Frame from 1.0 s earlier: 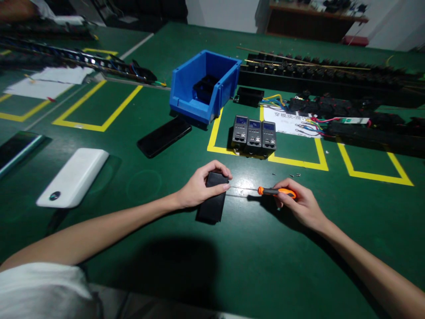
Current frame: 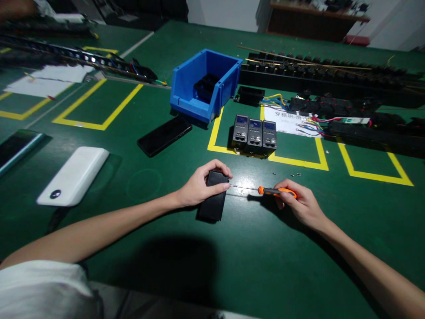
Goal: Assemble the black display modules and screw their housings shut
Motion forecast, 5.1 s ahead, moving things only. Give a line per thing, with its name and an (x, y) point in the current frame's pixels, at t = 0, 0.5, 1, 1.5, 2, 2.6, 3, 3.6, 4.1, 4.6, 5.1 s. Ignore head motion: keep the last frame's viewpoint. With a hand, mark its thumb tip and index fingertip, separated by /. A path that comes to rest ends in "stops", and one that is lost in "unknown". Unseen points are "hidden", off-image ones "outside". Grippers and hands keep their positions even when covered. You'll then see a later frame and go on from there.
right hand: (279, 193)/(276, 197) (277, 197)/(278, 190) (279, 194)/(275, 193) (277, 195)/(276, 190) (277, 198)/(277, 189) (277, 195)/(277, 189) (278, 193)/(276, 195) (277, 194)/(279, 188) (278, 192)/(276, 198) (276, 197)/(277, 190) (277, 194)/(275, 198)

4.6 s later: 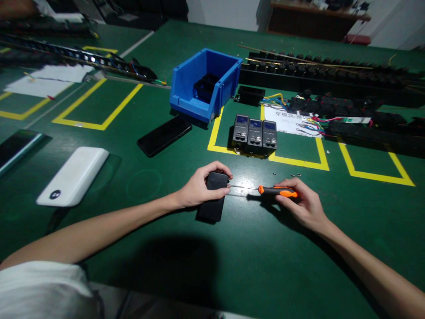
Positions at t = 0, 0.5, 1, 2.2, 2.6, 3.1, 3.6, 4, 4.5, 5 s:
orange and black screwdriver: (269, 191) (268, 192) (269, 190) (270, 191) (269, 191) (269, 191) (270, 191) (272, 191) (273, 190) (258, 198)
left hand: (230, 193)/(230, 177) (231, 193)/(230, 177) (231, 192)/(231, 177) (231, 192)/(231, 177) (231, 193)/(231, 178) (231, 193)/(234, 175) (231, 196)/(233, 181) (230, 196)/(231, 183) (228, 197)/(228, 180) (226, 207)/(227, 178)
right hand: (276, 197)/(278, 190) (278, 194)/(276, 198) (276, 197)/(277, 188) (277, 198)/(278, 191) (276, 196)/(275, 195) (275, 198)/(276, 190) (277, 193)/(275, 193) (279, 193)/(277, 193) (279, 193)/(279, 192) (265, 206)/(264, 198)

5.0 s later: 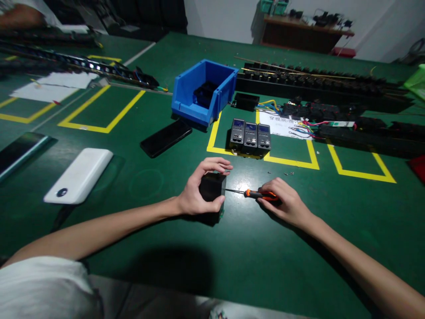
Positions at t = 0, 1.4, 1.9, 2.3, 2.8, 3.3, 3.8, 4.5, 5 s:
black display module: (212, 188) (236, 217) (234, 211) (231, 210) (222, 200) (211, 193) (209, 194) (210, 195) (212, 198)
orange and black screwdriver: (254, 194) (263, 202) (263, 202) (263, 202) (255, 200) (267, 187) (260, 196) stops
left hand: (224, 201)/(225, 173) (237, 232)/(247, 200) (236, 229)/(239, 198) (235, 226)/(239, 196) (230, 217)/(221, 181) (223, 199)/(217, 182) (222, 197)/(220, 181) (222, 198)/(221, 182) (222, 198)/(223, 183)
right hand: (261, 201)/(260, 194) (241, 234)/(242, 203) (247, 223)/(247, 199) (242, 220)/(243, 193) (254, 213)/(251, 196) (272, 200)/(269, 190) (267, 207)/(262, 197) (268, 208)/(262, 198) (270, 209)/(263, 200)

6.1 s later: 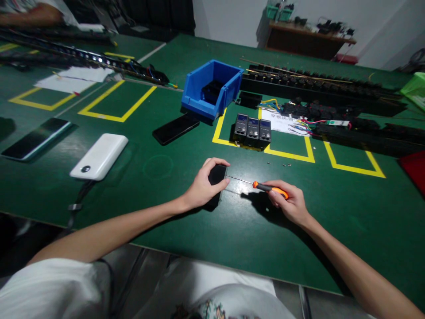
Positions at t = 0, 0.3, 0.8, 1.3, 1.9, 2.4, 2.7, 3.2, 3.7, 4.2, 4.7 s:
black display module: (216, 179) (216, 179) (219, 180) (220, 160) stops
orange and black screwdriver: (261, 186) (260, 187) (261, 183) (257, 162) (257, 160) (255, 163) stops
left hand: (228, 180)/(229, 166) (228, 179)/(228, 167) (229, 180)/(234, 169) (229, 161)/(232, 153) stops
right hand: (268, 191)/(261, 187) (267, 192)/(260, 188) (268, 180)/(258, 182) (255, 163)/(252, 166) (271, 150)/(256, 159) (259, 166)/(256, 163) (259, 167)/(257, 161) (260, 166)/(258, 162) (264, 159)/(258, 162) (257, 169)/(259, 164) (262, 162)/(258, 166)

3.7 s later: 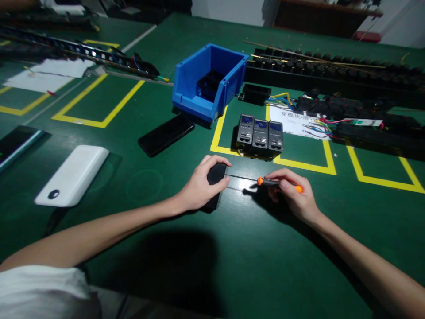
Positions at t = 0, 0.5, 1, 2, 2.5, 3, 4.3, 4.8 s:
right hand: (277, 181)/(268, 182) (267, 193)/(269, 185) (273, 184)/(268, 186) (272, 186)/(266, 187) (267, 193)/(266, 188) (284, 188)/(273, 180) (266, 193)/(265, 184) (276, 189)/(275, 180)

